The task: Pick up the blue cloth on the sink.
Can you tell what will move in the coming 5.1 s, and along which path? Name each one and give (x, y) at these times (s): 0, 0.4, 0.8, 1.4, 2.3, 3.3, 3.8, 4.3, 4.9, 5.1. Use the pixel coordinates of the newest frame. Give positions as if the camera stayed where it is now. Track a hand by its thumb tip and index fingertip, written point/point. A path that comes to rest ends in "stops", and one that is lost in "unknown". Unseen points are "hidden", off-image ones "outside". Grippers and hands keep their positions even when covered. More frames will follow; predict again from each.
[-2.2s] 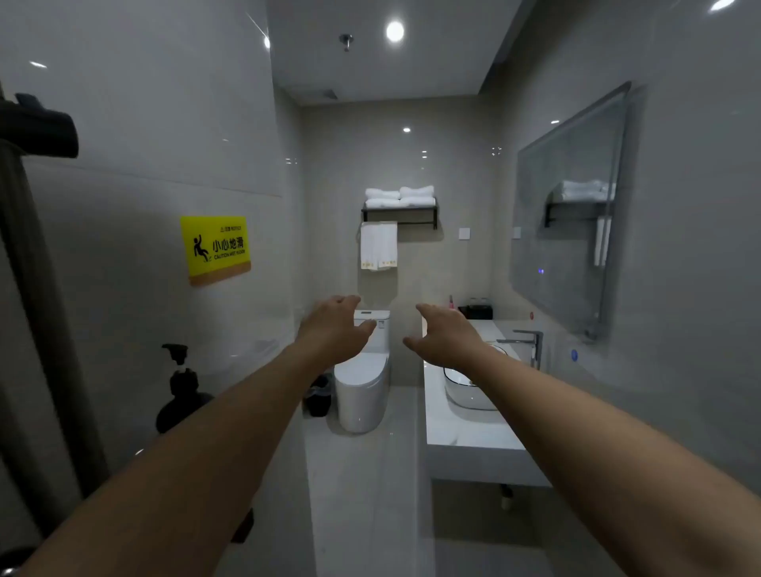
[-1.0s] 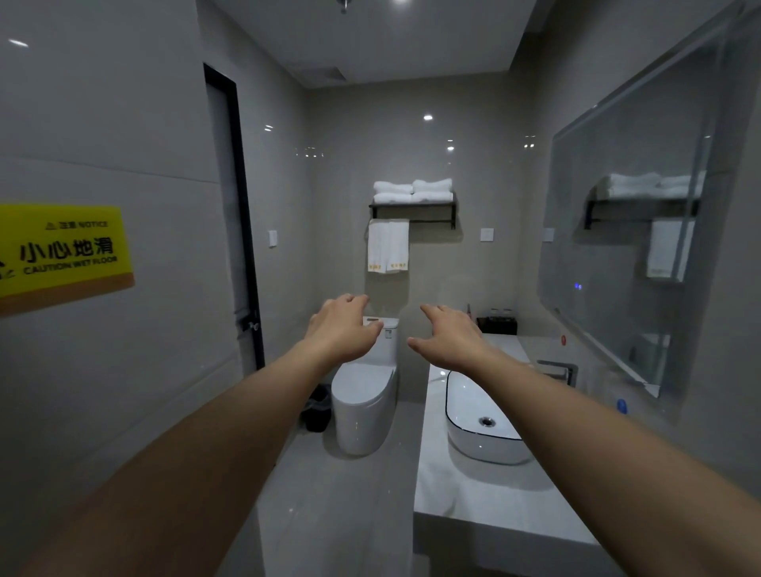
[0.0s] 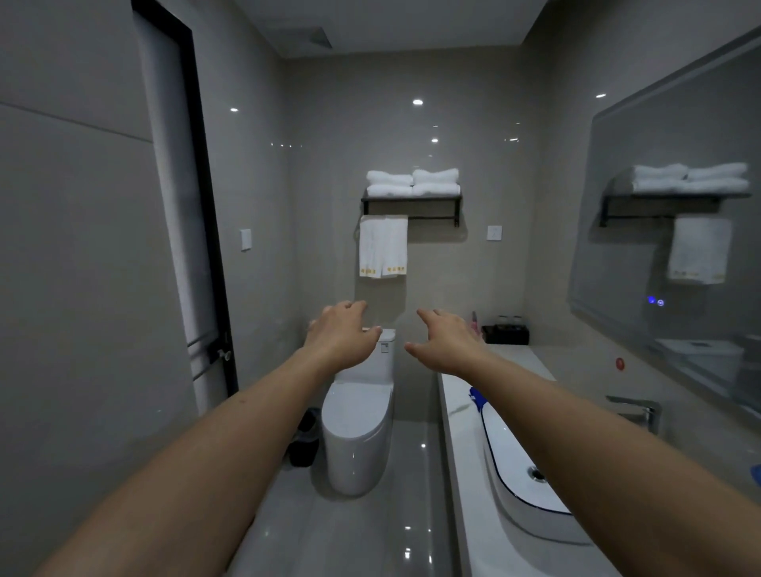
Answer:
left hand: (377, 324)/(360, 302) (370, 310)/(355, 291) (388, 293)/(374, 278) (384, 296)/(374, 285) (369, 279)/(364, 270) (408, 267)/(405, 261) (443, 269)/(446, 263) (480, 291)/(489, 285) (491, 341)/(502, 337) (488, 351)/(498, 349)
right hand: (404, 342)/(420, 307) (391, 325)/(405, 295) (402, 306)/(412, 284) (396, 307)/(405, 289) (377, 286)/(387, 275) (416, 272)/(425, 265) (450, 277)/(462, 272) (483, 301)/(503, 297) (489, 350)/(510, 353) (486, 363)/(504, 368)

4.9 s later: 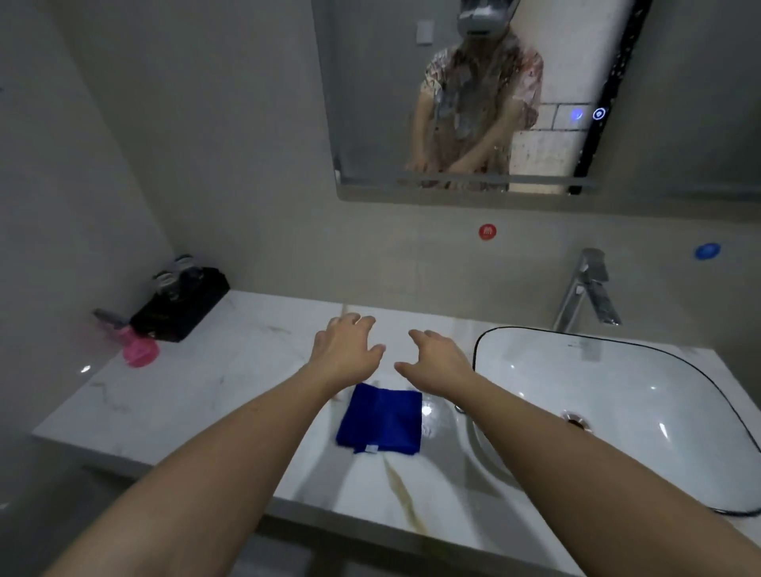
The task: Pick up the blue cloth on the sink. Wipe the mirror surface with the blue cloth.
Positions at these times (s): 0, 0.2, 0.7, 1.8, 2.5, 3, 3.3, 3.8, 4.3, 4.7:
blue cloth: (382, 419) (382, 419) (380, 417) (377, 412) (452, 313) (619, 220) (731, 109) outside outside outside
left hand: (383, 341)/(370, 315) (369, 363)/(359, 340) (346, 387)/(341, 373) (348, 376)/(348, 358) (427, 276)/(421, 249) (564, 177)/(552, 138) (644, 72)/(637, 25) outside outside outside
right hand: (394, 361)/(412, 329) (386, 384)/(402, 358) (361, 410)/(383, 390) (381, 388)/(389, 393) (460, 290)/(459, 291) (654, 194)/(654, 180) outside outside outside outside

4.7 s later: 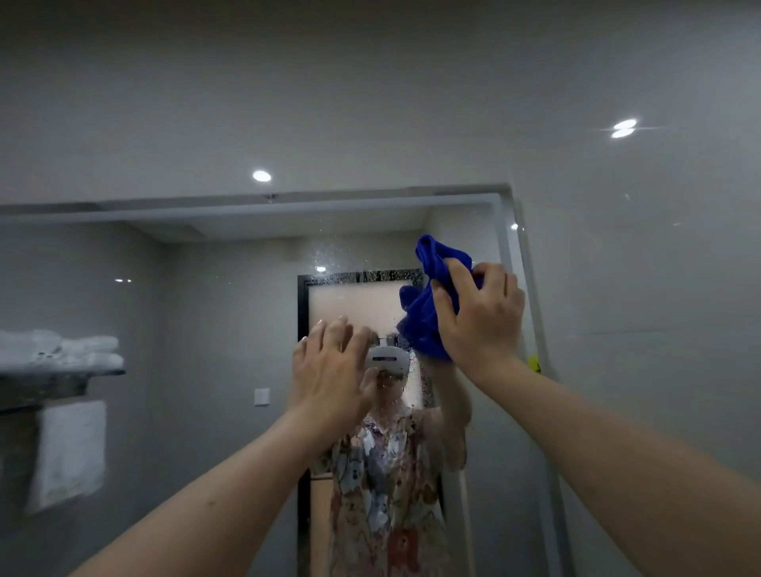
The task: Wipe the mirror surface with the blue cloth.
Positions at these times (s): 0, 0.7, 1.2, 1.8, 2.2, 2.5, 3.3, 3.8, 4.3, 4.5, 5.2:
blue cloth: (435, 297) (448, 328) (475, 260) (480, 217) (453, 217) (489, 220) (396, 228) (324, 229) (292, 234) (296, 235) (368, 234)
left hand: (377, 367)/(366, 326) (390, 346)/(377, 317) (407, 321)/(396, 287) (413, 324)/(398, 287) (413, 324)/(398, 288) (413, 326)/(398, 289) (305, 296)/(287, 262) (301, 303)/(280, 265) (263, 315)/(258, 290) (269, 317)/(258, 283) (277, 322)/(265, 282)
right hand: (444, 286)/(455, 268) (413, 324)/(427, 292) (440, 250)/(463, 214) (441, 207)/(463, 174) (413, 212)/(428, 175) (453, 210)/(477, 179) (354, 223)/(376, 186) (276, 227)/(302, 186) (245, 232)/(271, 191) (251, 233)/(276, 193) (323, 228)/(353, 191)

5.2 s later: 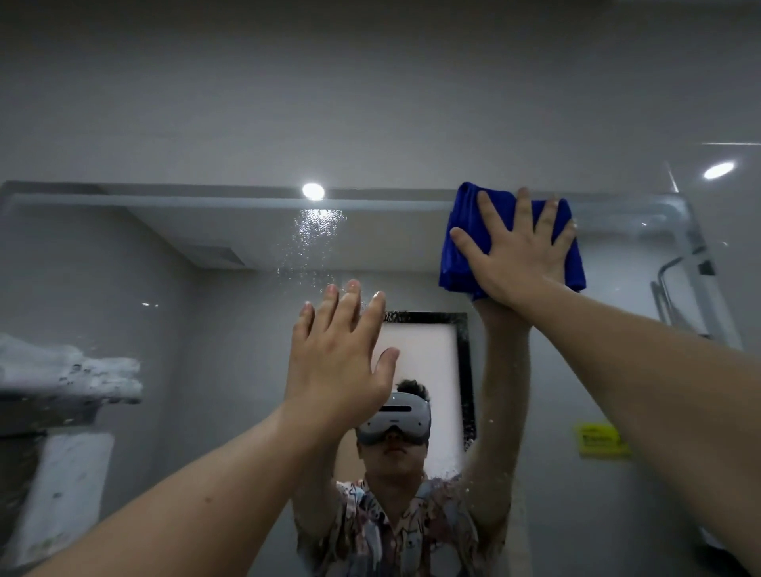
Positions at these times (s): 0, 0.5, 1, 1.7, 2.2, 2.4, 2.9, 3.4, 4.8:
blue cloth: (511, 242) (329, 244) (330, 249) (426, 246) (278, 253) (215, 247) (190, 244) (335, 235) (34, 226)
left hand: (392, 348)/(376, 294) (286, 345)/(278, 306) (306, 353)/(280, 317) (329, 353)/(306, 313) (203, 364)/(193, 320) (139, 368)/(154, 316) (141, 374)/(152, 326) (193, 364)/(175, 340) outside
right hand: (458, 229)/(490, 190) (265, 238)/(302, 190) (266, 245)/(298, 196) (369, 232)/(406, 190) (212, 242)/(255, 195) (144, 238)/(192, 192) (118, 236)/(166, 190) (282, 220)/(331, 191) outside/(8, 177)

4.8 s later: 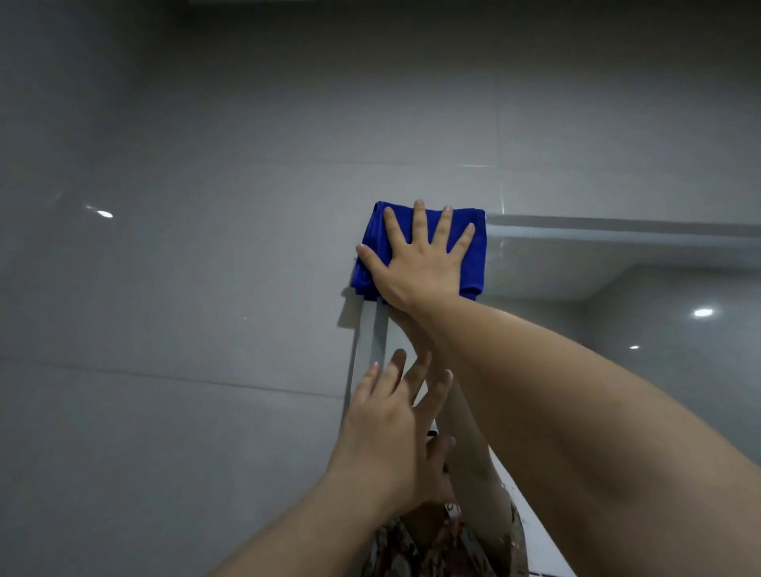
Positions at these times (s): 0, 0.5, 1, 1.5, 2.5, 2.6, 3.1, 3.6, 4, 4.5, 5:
blue cloth: (421, 252) (455, 260) (608, 276) (583, 287) (421, 286) (417, 295) (421, 392) (428, 406) (443, 301) (443, 356) (482, 446)
left hand: (454, 429)/(455, 361) (457, 424)/(448, 356) (560, 444)/(539, 376) (513, 436)/(497, 379) (389, 453)/(388, 393) (381, 458)/(380, 402) (371, 562)/(363, 478) (371, 563)/(372, 493) (395, 486)/(393, 418) (398, 492)/(391, 432) (412, 554)/(414, 523)
right hand: (361, 245)/(392, 205) (403, 250)/(423, 212) (554, 263)/(572, 223) (525, 276)/(550, 233) (358, 280)/(389, 238) (354, 289)/(386, 247) (355, 388)/(387, 332) (360, 404)/(392, 346) (383, 297)/(414, 253) (380, 352)/(411, 302) (407, 455)/(439, 381)

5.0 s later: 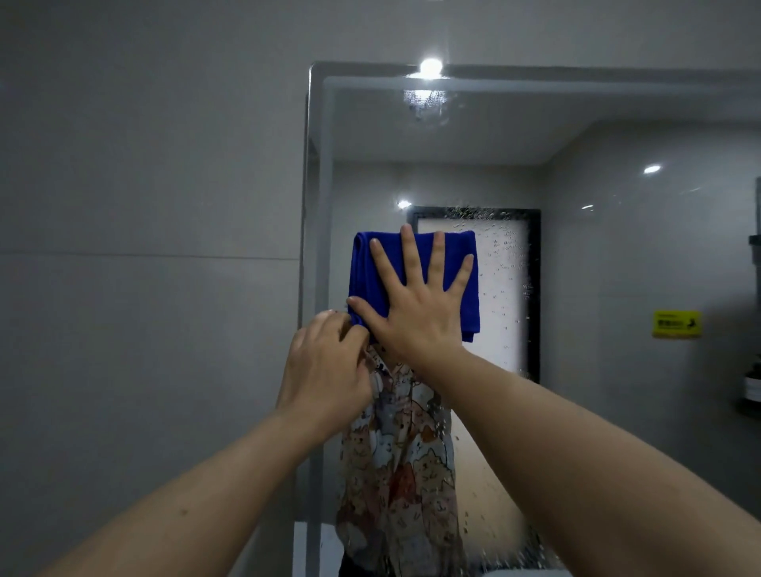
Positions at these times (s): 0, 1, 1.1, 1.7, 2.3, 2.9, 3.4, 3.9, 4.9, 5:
blue cloth: (414, 285) (471, 186) (477, 200) (506, 294) (496, 173) (502, 258) (522, 355) (552, 285) (574, 239) (579, 264)
left hand: (359, 359)/(362, 341) (418, 304)/(402, 261) (423, 301)/(404, 258) (427, 319)/(407, 262) (434, 316)/(411, 258) (434, 315)/(409, 259) (474, 316)/(466, 261) (499, 281)/(488, 230) (532, 295)/(503, 232) (522, 296)/(503, 233)
right hand: (355, 297)/(380, 239) (415, 183)/(445, 132) (421, 199)/(451, 146) (452, 291)/(483, 240) (440, 170)/(471, 119) (445, 256)/(475, 206) (469, 367)/(484, 308) (496, 290)/(514, 235) (524, 238)/(545, 187) (529, 262)/(550, 211)

